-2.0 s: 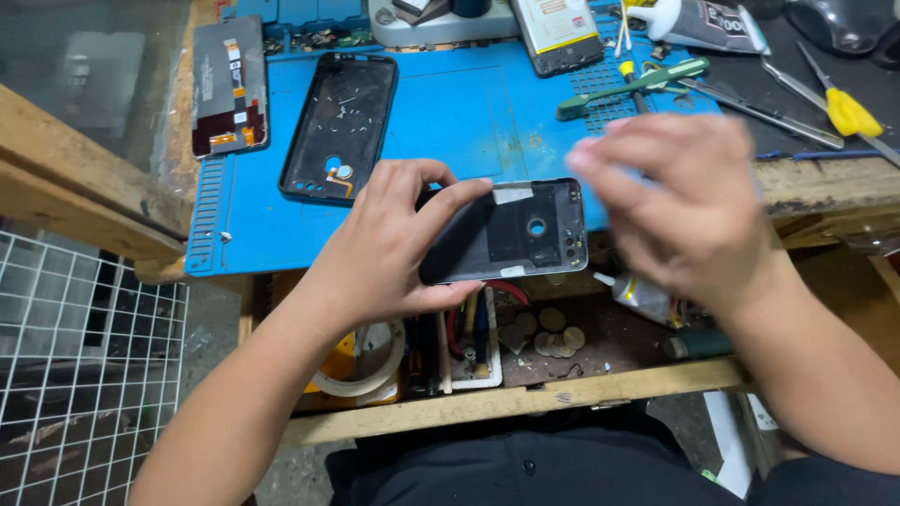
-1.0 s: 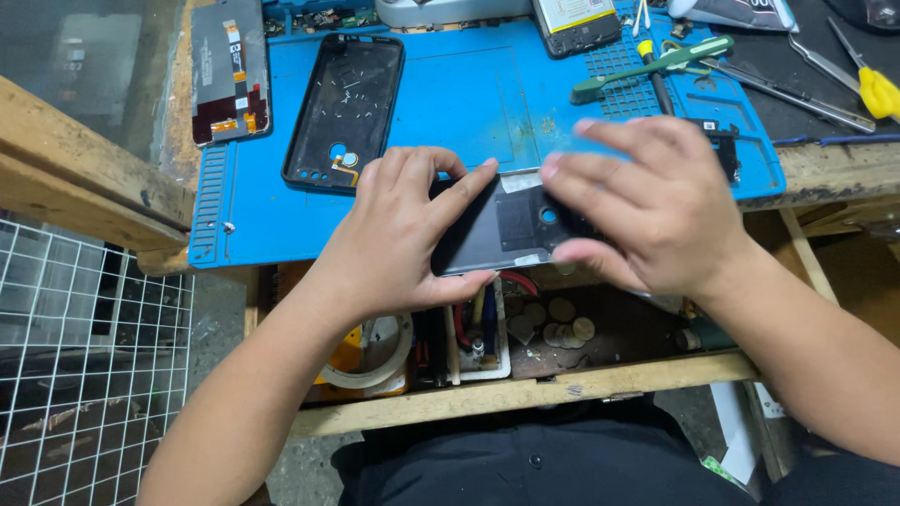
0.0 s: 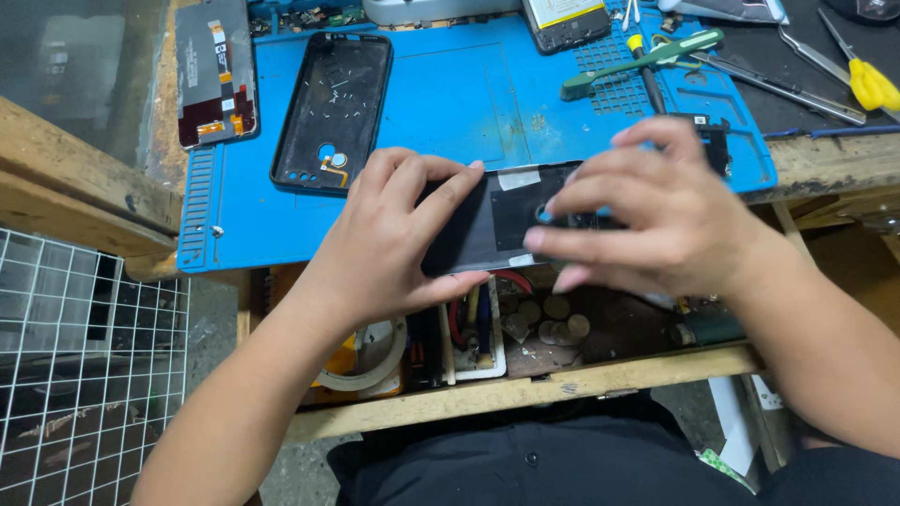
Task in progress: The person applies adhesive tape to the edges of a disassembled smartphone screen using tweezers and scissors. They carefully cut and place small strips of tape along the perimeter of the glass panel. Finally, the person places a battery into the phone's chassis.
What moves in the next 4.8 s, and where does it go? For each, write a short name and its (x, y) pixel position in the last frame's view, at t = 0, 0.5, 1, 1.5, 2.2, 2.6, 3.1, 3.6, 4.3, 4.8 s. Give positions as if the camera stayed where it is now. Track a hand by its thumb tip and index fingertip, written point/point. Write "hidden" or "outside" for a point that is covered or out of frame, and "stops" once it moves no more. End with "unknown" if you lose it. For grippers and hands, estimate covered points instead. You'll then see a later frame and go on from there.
grey phone back cover with tape strips: (506, 219) (503, 220) (505, 219) (504, 217) (506, 197) (495, 177) stops
left hand: (482, 276)/(473, 165) (481, 276)/(478, 162) (486, 274)/(473, 163) (479, 269)/(469, 167) (468, 242)/(441, 132) (483, 240)/(476, 151) (481, 245)/(478, 170) (486, 278)/(483, 228) (486, 289)/(483, 241) (484, 290)/(481, 244)
right hand: (565, 282)/(539, 247) (533, 286)/(530, 266) (528, 273)/(504, 249) (543, 257)/(556, 223) (564, 225)/(578, 204) (556, 210)/(558, 185) (556, 212)/(553, 184) stops

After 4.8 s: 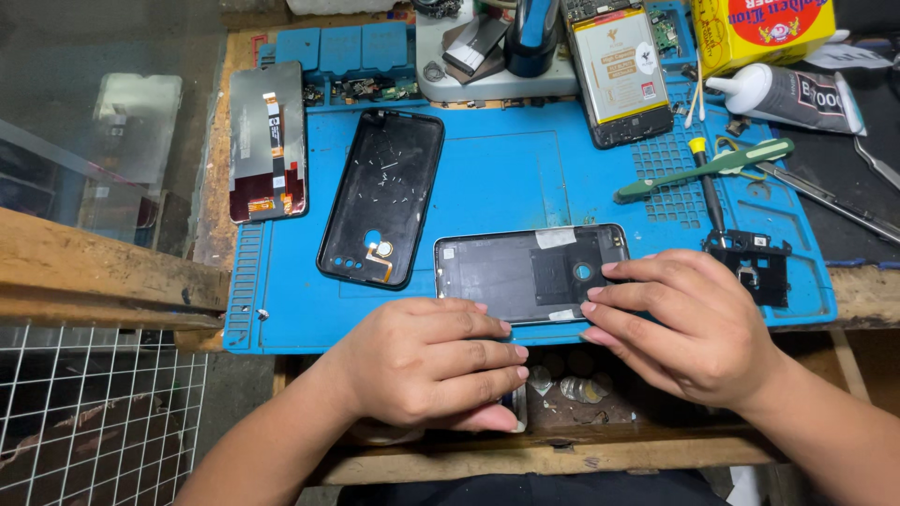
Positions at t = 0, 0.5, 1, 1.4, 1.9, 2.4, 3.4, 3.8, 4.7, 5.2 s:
grey phone back cover with tape strips: (532, 275) (532, 275) (532, 275) (532, 275) (532, 275) (532, 275) (532, 275) (532, 275) (550, 270) (547, 245)
phone chassis with battery: (616, 63) (616, 63) (616, 63) (616, 63) (616, 63) (616, 63) (616, 63) (616, 63) (627, 40) (786, 142)
left hand: (517, 420)/(518, 373) (515, 419)/(516, 372) (517, 420)/(517, 373) (517, 421)/(518, 373) (524, 408)/(519, 368) (348, 123)/(352, 122) (289, 78)/(259, 94) (475, 161)/(477, 129) (522, 338)/(535, 202) (520, 303)/(536, 188)
right hand: (592, 332)/(591, 310) (592, 330)/(591, 309) (593, 330)/(592, 309) (592, 334)/(592, 309) (592, 332)/(592, 310) (588, 331)/(587, 309) (600, 326)/(602, 304) (732, 221)/(721, 202) (601, 94)/outside (836, 195)/(710, 147)

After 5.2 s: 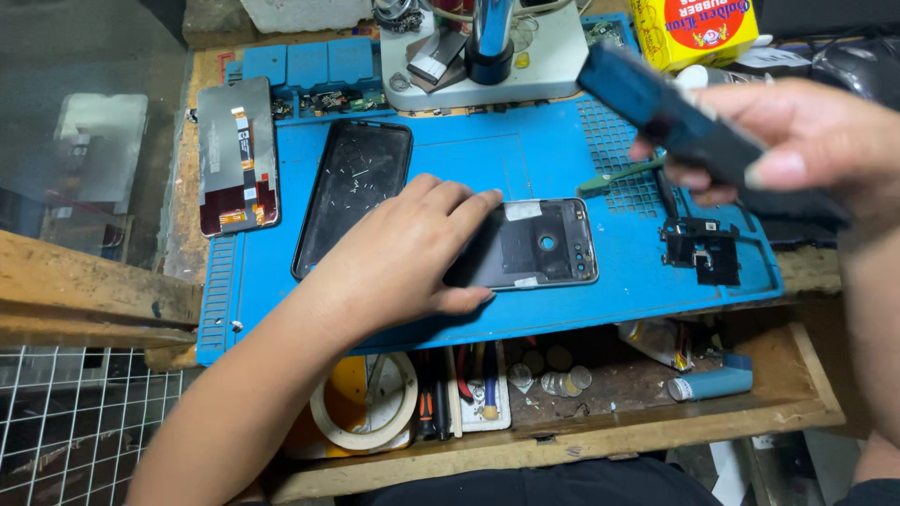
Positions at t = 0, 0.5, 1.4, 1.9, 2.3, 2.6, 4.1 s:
grey phone back cover with tape strips: (506, 246) (518, 185) (505, 186) stops
phone chassis with battery: (707, 138) (571, 326) (520, 287) (521, 286) (519, 287) (515, 287) (502, 293)
small black motherboard cover: (702, 249) (702, 249) (702, 249) (702, 249) (702, 249) (702, 249) (436, 288)
green toothbrush: (640, 169) (656, 151) (645, 156) stops
left hand: (484, 302)/(491, 192) (487, 229)/(512, 127) (478, 345)/(473, 254) (488, 347)/(495, 266) (489, 350)/(509, 282) (490, 357)/(504, 283) (436, 320)/(433, 275)
right hand: (750, 182)/(647, 147) (624, 382)/(508, 276) (619, 275)/(592, 231) (575, 325)/(562, 275) (592, 311)/(579, 265) (712, 284)/(716, 213) (455, 284)/(433, 252)

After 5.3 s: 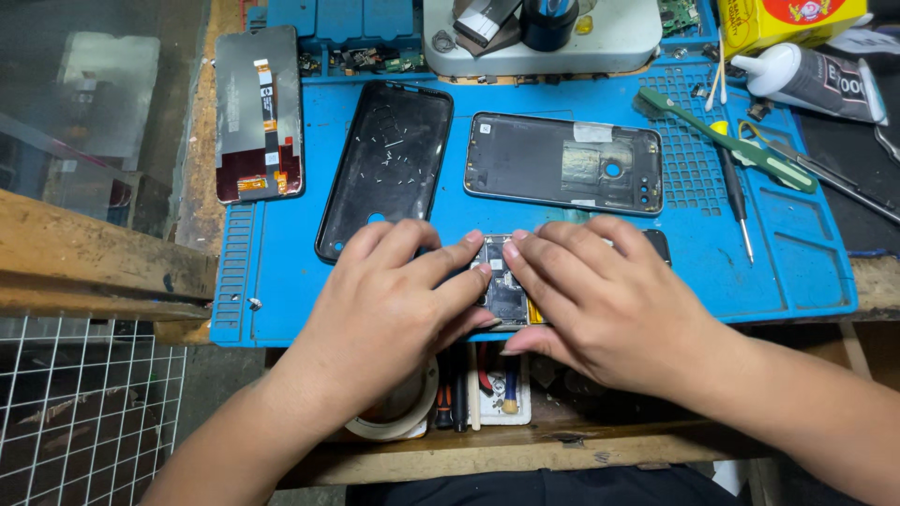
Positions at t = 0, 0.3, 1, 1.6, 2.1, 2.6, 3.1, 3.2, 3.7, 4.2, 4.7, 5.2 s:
small black motherboard cover: (501, 281) (508, 276) (531, 277) stops
black screwdriver with yellow cap: (733, 184) (733, 184) (733, 184) (733, 184) (733, 184) (733, 184) (733, 184) (733, 184) (744, 178) (880, 34) (499, 92) (467, 111)
left hand: (489, 318)/(479, 271) (485, 313)/(483, 260) (529, 316)/(496, 248) (532, 302)/(522, 235) (540, 311)/(518, 223) (546, 329)/(518, 215) (551, 336)/(527, 219) (552, 335)/(527, 218) (547, 329)/(526, 215) (551, 333)/(523, 217) (554, 338)/(528, 219) (560, 335)/(532, 221)
right hand: (508, 345)/(512, 245) (528, 324)/(520, 280) (661, 344)/(650, 267) (658, 342)/(647, 271) (658, 339)/(658, 259) (688, 313)/(700, 252) (812, 196)/(826, 171) (753, 217)/(779, 182) (750, 202)/(757, 162) (825, 101)/(846, 64) (470, 109)/(471, 85) (445, 129)/(446, 108)

